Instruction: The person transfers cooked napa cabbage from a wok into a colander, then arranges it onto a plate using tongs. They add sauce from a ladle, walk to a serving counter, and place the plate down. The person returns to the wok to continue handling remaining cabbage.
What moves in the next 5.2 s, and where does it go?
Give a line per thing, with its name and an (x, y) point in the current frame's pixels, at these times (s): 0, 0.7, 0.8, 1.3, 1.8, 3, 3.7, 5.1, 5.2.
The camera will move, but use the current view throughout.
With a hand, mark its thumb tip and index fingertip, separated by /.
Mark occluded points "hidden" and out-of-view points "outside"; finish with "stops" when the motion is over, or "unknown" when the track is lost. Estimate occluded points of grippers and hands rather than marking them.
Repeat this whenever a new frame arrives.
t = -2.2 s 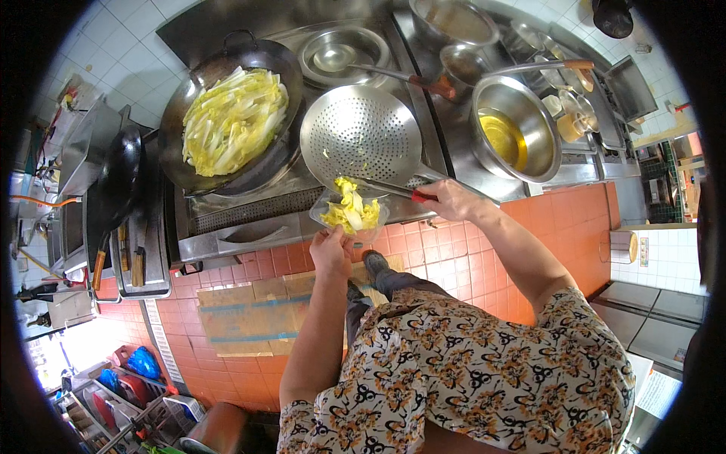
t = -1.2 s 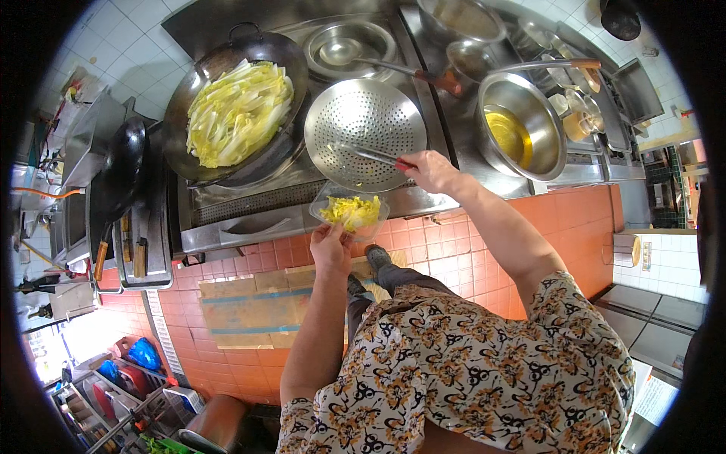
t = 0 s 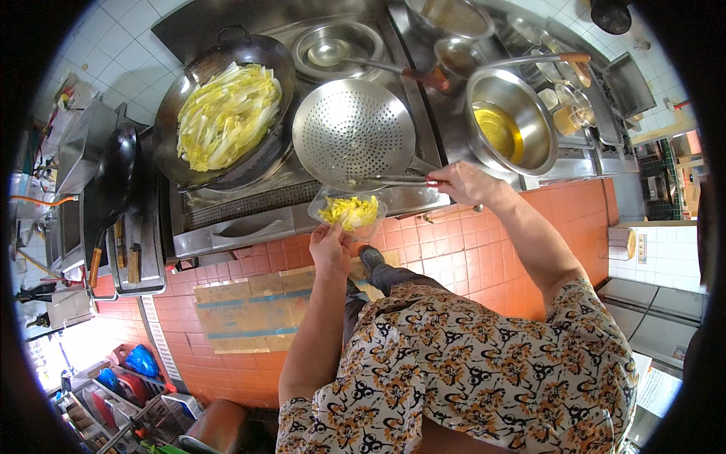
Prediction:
clear plastic container: (347, 211) (348, 220) (348, 220) (348, 225) (320, 250) (283, 430) outside hidden hidden
red-handled metal tongs: (408, 180) (405, 184) (405, 189) (400, 208) (376, 240) (294, 437) (292, 409) (325, 420) (327, 421)
large perforated steel strainer: (354, 134) (354, 134) (354, 134) (354, 134) (354, 134) (354, 134) (354, 134) (364, 167) (370, 178)
small portion of yellow cabbage leaves: (348, 211) (349, 220) (349, 220) (349, 225) (319, 251) (284, 429) outside hidden hidden
left hand: (334, 222)/(329, 220) (336, 231)/(330, 229) (336, 232)/(330, 230) (335, 238)/(330, 233) (313, 265)/(309, 259) (289, 439)/(287, 438) outside (332, 421)/(336, 422) (338, 412)/(341, 415)
right hand: (440, 187)/(432, 180) (438, 194)/(430, 185) (438, 197)/(429, 187) (434, 221)/(424, 207) (429, 240)/(409, 224) (322, 425)/(300, 431) (328, 407)/(305, 400) (458, 257)/(468, 254) (459, 273)/(464, 272)

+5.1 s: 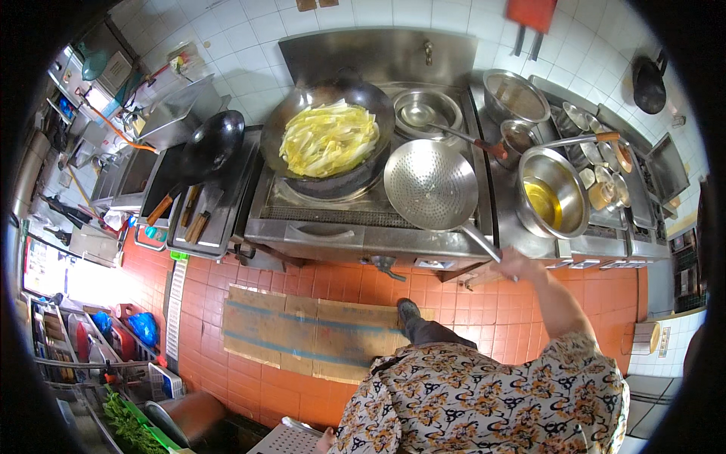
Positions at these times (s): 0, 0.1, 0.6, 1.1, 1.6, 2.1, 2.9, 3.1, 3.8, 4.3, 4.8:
red-handled metal tongs: (315, 415) (316, 417) (316, 374) (316, 381) (316, 388) (327, 394) (293, 393) (325, 402) (317, 384) (334, 394) (314, 390)
large perforated steel strainer: (431, 185) (435, 189) (332, 79) (318, 120) (334, 83) (362, 106) (334, 83) (326, 111) (354, 99) (346, 127) (329, 131)
large batch of napa cabbage strips: (329, 140) (329, 140) (329, 140) (332, 142) (328, 137) (326, 145) (325, 140) (326, 145) (328, 137) (319, 147) (313, 136)
left hand: (321, 420)/(325, 423) (332, 412)/(333, 416) (332, 371)/(330, 377) (369, 408)/(367, 413) (336, 386)/(333, 390) (344, 394)/(342, 397) (305, 391)/(303, 395) (337, 393)/(335, 397) (332, 382)/(330, 387) (351, 389)/(350, 394) (333, 387)/(334, 393)
right hand: (494, 268)/(502, 269) (493, 275)/(497, 277) (428, 124)/(430, 118) (420, 97)/(409, 91) (420, 107)/(420, 102) (426, 140)/(435, 145) (406, 113)/(408, 102) (416, 113)/(414, 107) (422, 127)/(431, 127) (396, 168)/(403, 169) (352, 176)/(356, 177)

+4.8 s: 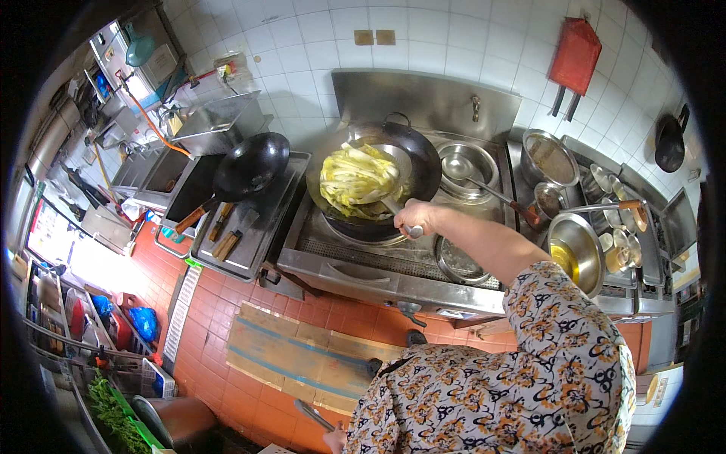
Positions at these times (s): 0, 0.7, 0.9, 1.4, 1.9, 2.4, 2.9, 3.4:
large perforated steel strainer: (372, 174) (388, 151) (394, 119) (400, 160) (398, 165) (367, 184) (366, 169) (374, 114)
large batch of napa cabbage strips: (357, 177) (374, 152) (379, 113) (395, 167) (384, 177) (357, 187) (359, 172) (367, 110)
right hand: (394, 224)/(398, 226) (438, 231)/(440, 234) (431, 227)/(431, 228) (440, 225)/(444, 228) (469, 200)/(477, 202) (429, 232)/(436, 235) (415, 232)/(419, 235) (430, 213)/(436, 217)

